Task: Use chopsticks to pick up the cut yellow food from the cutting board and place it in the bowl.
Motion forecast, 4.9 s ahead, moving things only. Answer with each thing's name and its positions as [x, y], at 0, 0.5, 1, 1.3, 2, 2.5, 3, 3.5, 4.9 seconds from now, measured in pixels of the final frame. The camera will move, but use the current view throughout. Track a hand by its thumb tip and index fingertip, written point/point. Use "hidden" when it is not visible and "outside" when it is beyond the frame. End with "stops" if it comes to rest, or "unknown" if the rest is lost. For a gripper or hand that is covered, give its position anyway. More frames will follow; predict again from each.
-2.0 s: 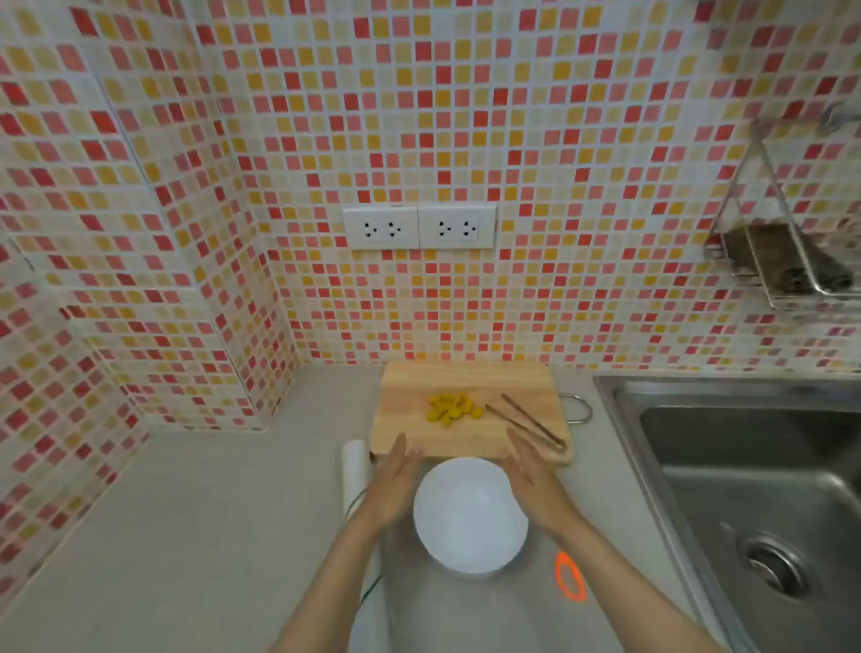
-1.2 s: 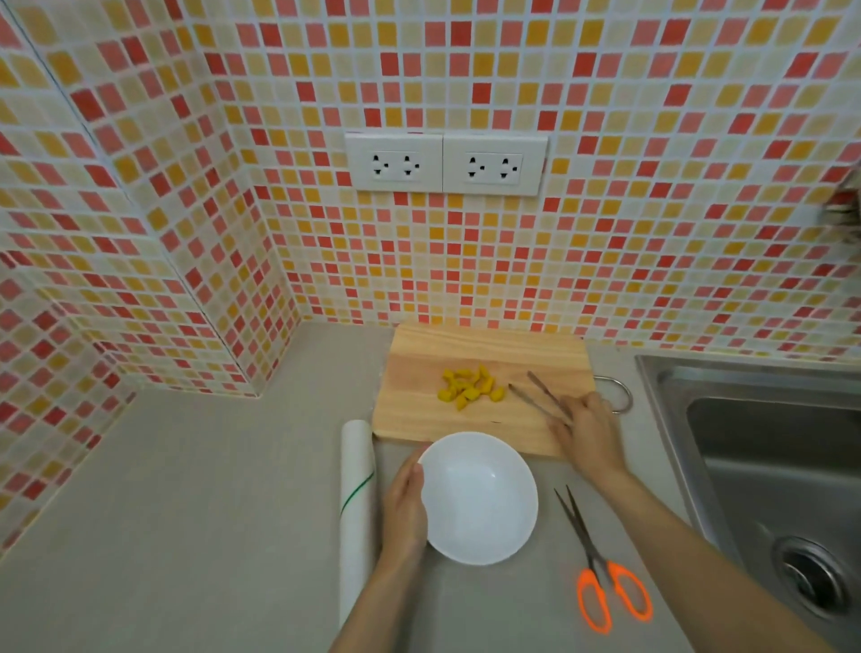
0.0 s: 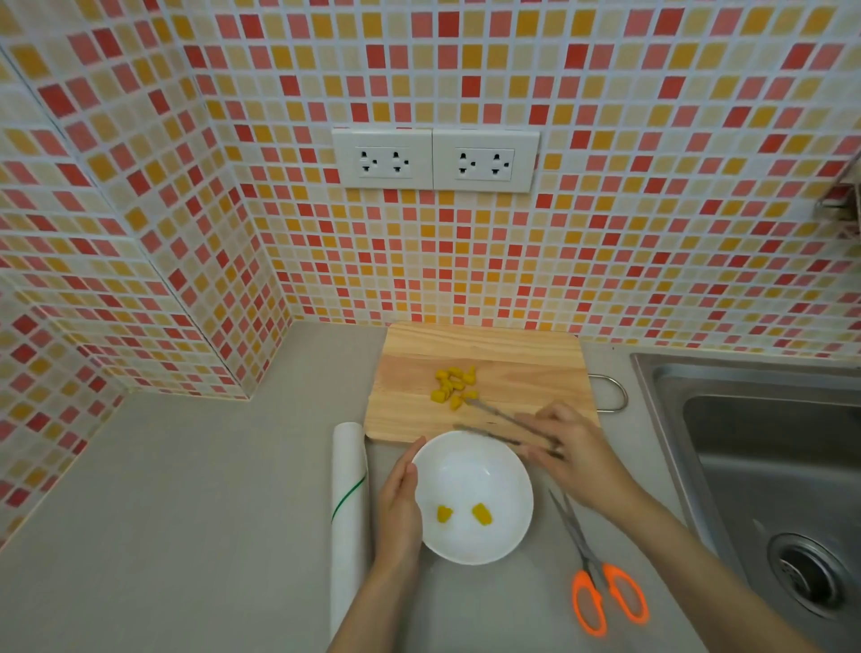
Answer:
metal tongs: [513, 431] [484, 379] [502, 447] [517, 399] [479, 398] [496, 434] [471, 395] [476, 395] [470, 399]
yellow food piece: hidden [458, 367] [459, 442] [453, 489] stops
right hand: [518, 446]/[508, 411] [494, 385]/[484, 375] [516, 457]/[500, 435] [524, 413]/[517, 385] [489, 406]/[482, 406] [509, 445]/[493, 427] [479, 402]/[482, 411] [491, 401]/[478, 394] [486, 409]/[473, 397]

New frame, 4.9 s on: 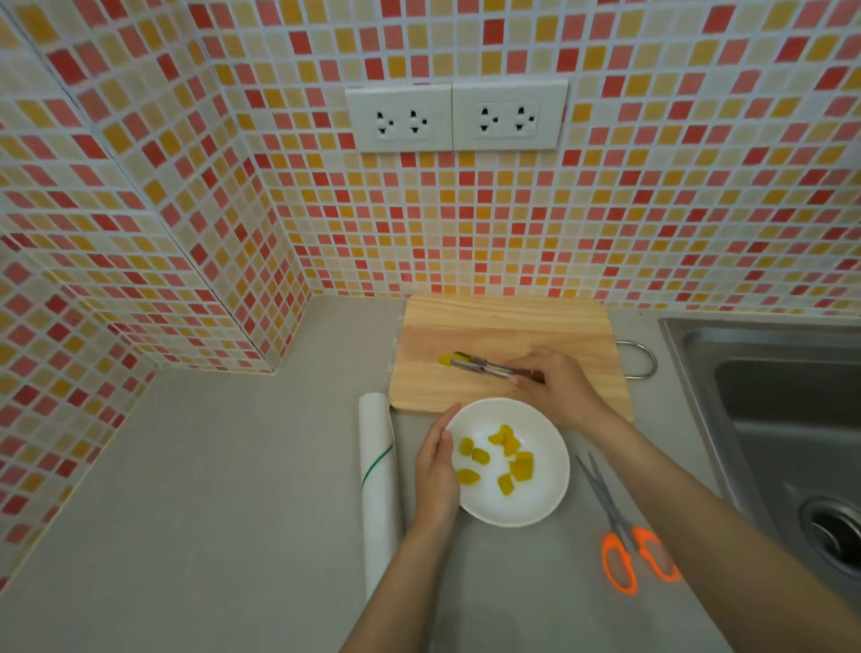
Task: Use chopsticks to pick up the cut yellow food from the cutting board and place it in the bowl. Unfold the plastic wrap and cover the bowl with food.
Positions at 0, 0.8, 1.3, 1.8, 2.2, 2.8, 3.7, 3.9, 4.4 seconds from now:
metal tongs: [495, 369] [474, 363] [521, 419] [555, 360] [562, 370] [576, 387] stops
white plastic wrap roll with green stripe: [381, 504] [381, 504] [381, 504] [381, 504] [381, 504] [385, 537] [435, 489] [428, 495] [446, 501]
clear plastic wrap sheet: hidden hidden hidden hidden hidden hidden hidden [462, 494] [489, 489]
yellow food piece: [445, 358] [446, 359] [484, 416] [506, 435] [506, 435] [506, 435] hidden hidden hidden
left hand: [449, 432]/[462, 405] [453, 431]/[464, 405] [449, 435]/[461, 407] [449, 435]/[461, 406] [450, 435]/[462, 407] [392, 505]/[373, 489] [438, 457]/[435, 421] [445, 443]/[441, 410] [478, 460]/[478, 424]
right hand: [512, 378]/[498, 367] [486, 369]/[477, 360] [536, 421]/[519, 404] [561, 373]/[562, 349] [569, 385]/[576, 373] [412, 511]/[395, 482] [456, 434]/[456, 446] [477, 428]/[474, 446] [487, 373]/[474, 399]

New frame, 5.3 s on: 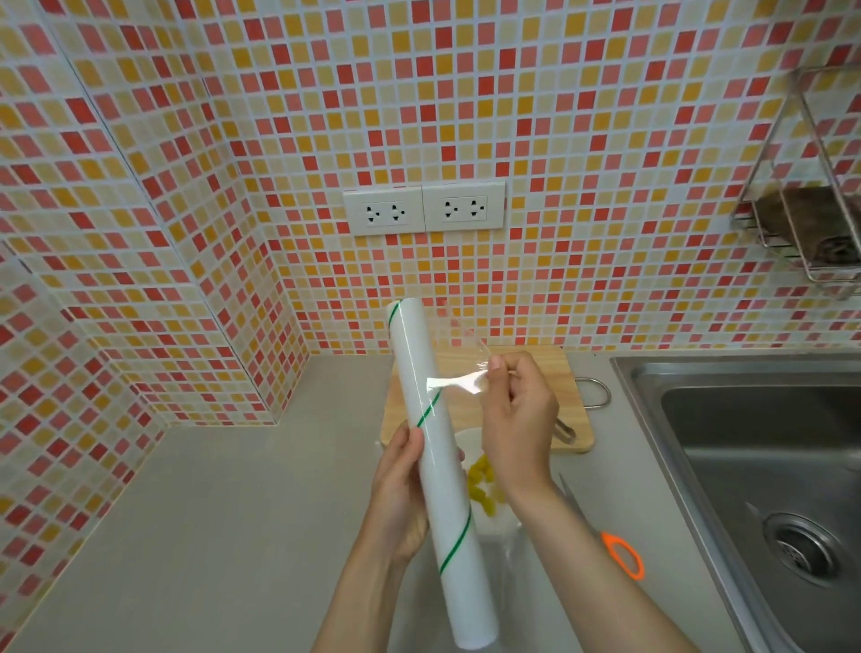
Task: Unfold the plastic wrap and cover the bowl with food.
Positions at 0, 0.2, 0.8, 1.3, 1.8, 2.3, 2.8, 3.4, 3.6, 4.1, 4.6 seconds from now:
white plastic wrap roll with green stripe: [441, 471] [445, 468] [445, 497] [416, 497] [408, 497] [413, 499] [412, 503] [414, 504] stops
clear plastic wrap sheet: [476, 444] [490, 451] [501, 474] [490, 487] [486, 489] [483, 497] [483, 501] [483, 501] [485, 498] stops
left hand: [429, 431]/[447, 423] [464, 436]/[447, 409] [458, 433]/[431, 386] [421, 441]/[424, 403] [415, 449]/[424, 420] [426, 461]/[424, 429] stops
right hand: [497, 357]/[489, 387] [523, 362]/[513, 384] [548, 394]/[544, 415] [556, 418]/[552, 438] [555, 441]/[550, 455] [533, 458]/[525, 475] [519, 468]/[513, 469] [522, 406]/[513, 401] [500, 406]/[476, 418] [536, 409]/[492, 422] [589, 450]/[577, 428]

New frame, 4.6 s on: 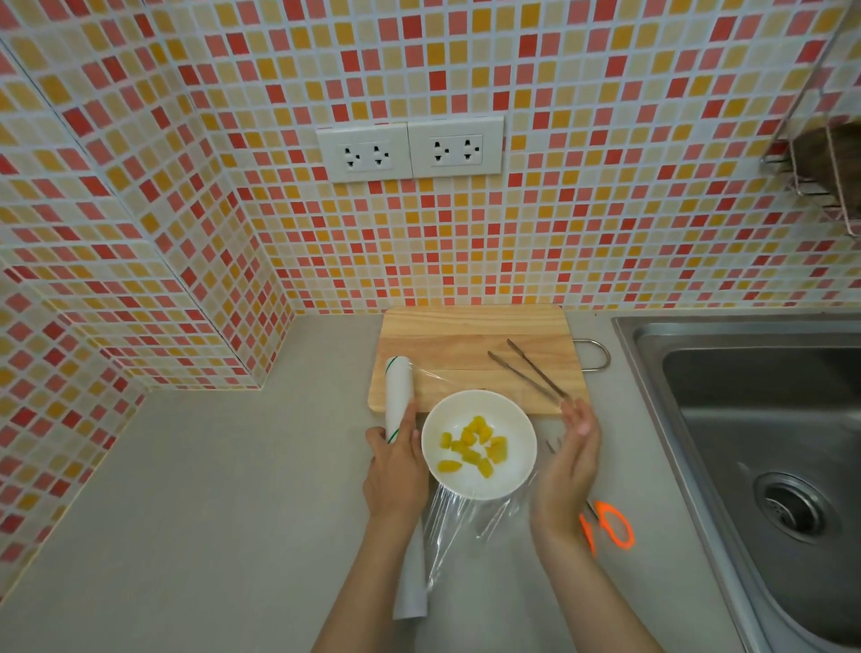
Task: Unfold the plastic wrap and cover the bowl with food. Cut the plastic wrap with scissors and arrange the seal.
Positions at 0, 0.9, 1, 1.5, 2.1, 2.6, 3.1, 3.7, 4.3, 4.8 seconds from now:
white bowl: [479, 444] [479, 444] [479, 444] [472, 445] [472, 447] [461, 450] stops
white plastic wrap roll with green stripe: [405, 478] [405, 482] [405, 480] [394, 478] [365, 479] [370, 480] [369, 478] [370, 480] [370, 484] [367, 487]
orange-handled scissors: [589, 505] [589, 505] [589, 505] [589, 505] [589, 505] [589, 505] [588, 522] outside [404, 607] [380, 569]
clear plastic wrap sheet: [478, 464] [478, 464] [474, 461] [464, 465] [450, 472] [440, 473] stops
left hand: [417, 427]/[411, 398] [415, 426]/[407, 396] [416, 425]/[407, 396] [409, 426]/[361, 401] [382, 430]/[353, 402] [372, 427]/[353, 404] [372, 428]/[354, 406] [371, 431]/[351, 408] [367, 435]/[349, 415] [363, 437]/[345, 416]
right hand: [586, 422]/[573, 396] [474, 430]/[539, 363] [462, 476]/[502, 365] [475, 501]/[496, 385] [476, 502]/[496, 387] [574, 451]/[588, 430] [596, 516]/[601, 509] outside [383, 604]/[423, 609] [363, 542]/[410, 577]

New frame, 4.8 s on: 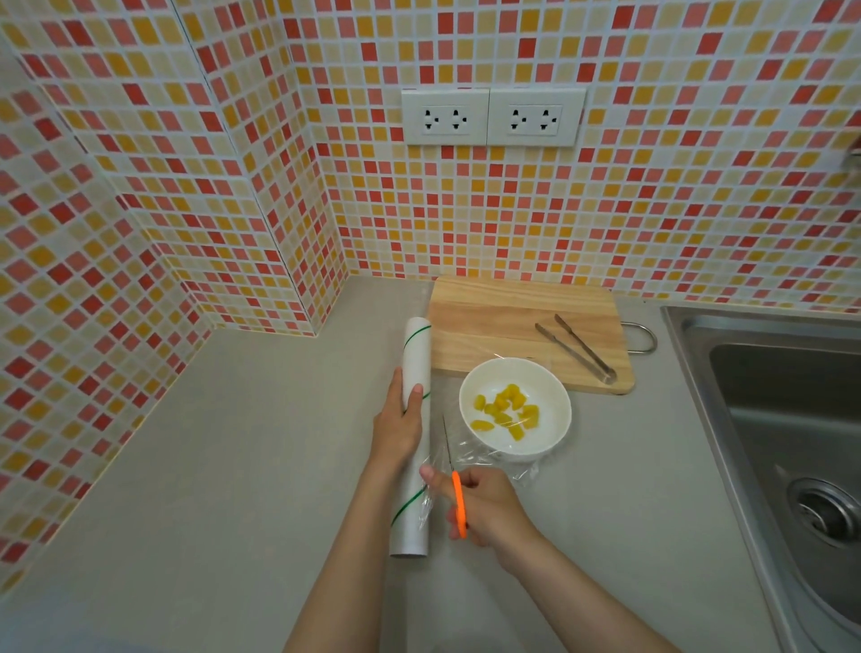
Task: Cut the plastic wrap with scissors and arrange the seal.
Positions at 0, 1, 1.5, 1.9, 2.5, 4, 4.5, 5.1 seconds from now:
white plastic wrap roll with green stripe: [414, 431] [397, 436] [387, 437] [381, 447] [374, 461] [391, 449] stops
orange-handled scissors: [453, 473] [427, 398] [424, 359] [418, 339] [459, 301] [593, 445] stops
left hand: [416, 384]/[397, 365] [398, 386]/[383, 366] [385, 387]/[374, 364] [378, 394]/[365, 370] [373, 415]/[355, 383] [450, 351]/[465, 369] [465, 358]/[448, 385] [451, 360]/[452, 384]
right hand: [419, 467]/[459, 505] [402, 379]/[419, 417] [396, 342]/[414, 379] [389, 322]/[410, 360] [439, 292]/[444, 314] [544, 406]/[549, 387] [525, 345]/[526, 365] [550, 361]/[552, 377]

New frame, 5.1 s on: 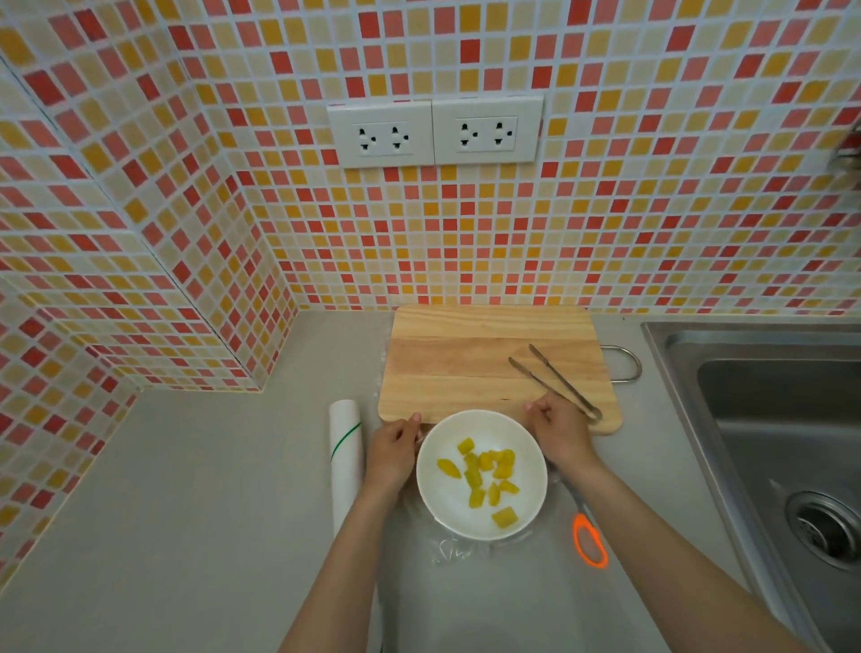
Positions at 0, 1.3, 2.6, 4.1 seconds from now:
white bowl: [482, 475] [482, 490] [497, 481] [501, 475]
clear plastic wrap sheet: [480, 482] [480, 500] [499, 487] [503, 484]
left hand: [417, 413]/[418, 445] [391, 418]/[411, 415] [425, 469]/[434, 441] [432, 438]/[458, 418]
right hand: [527, 402]/[532, 422] [530, 420]/[519, 414] [567, 452]/[543, 433] [569, 430]/[527, 418]

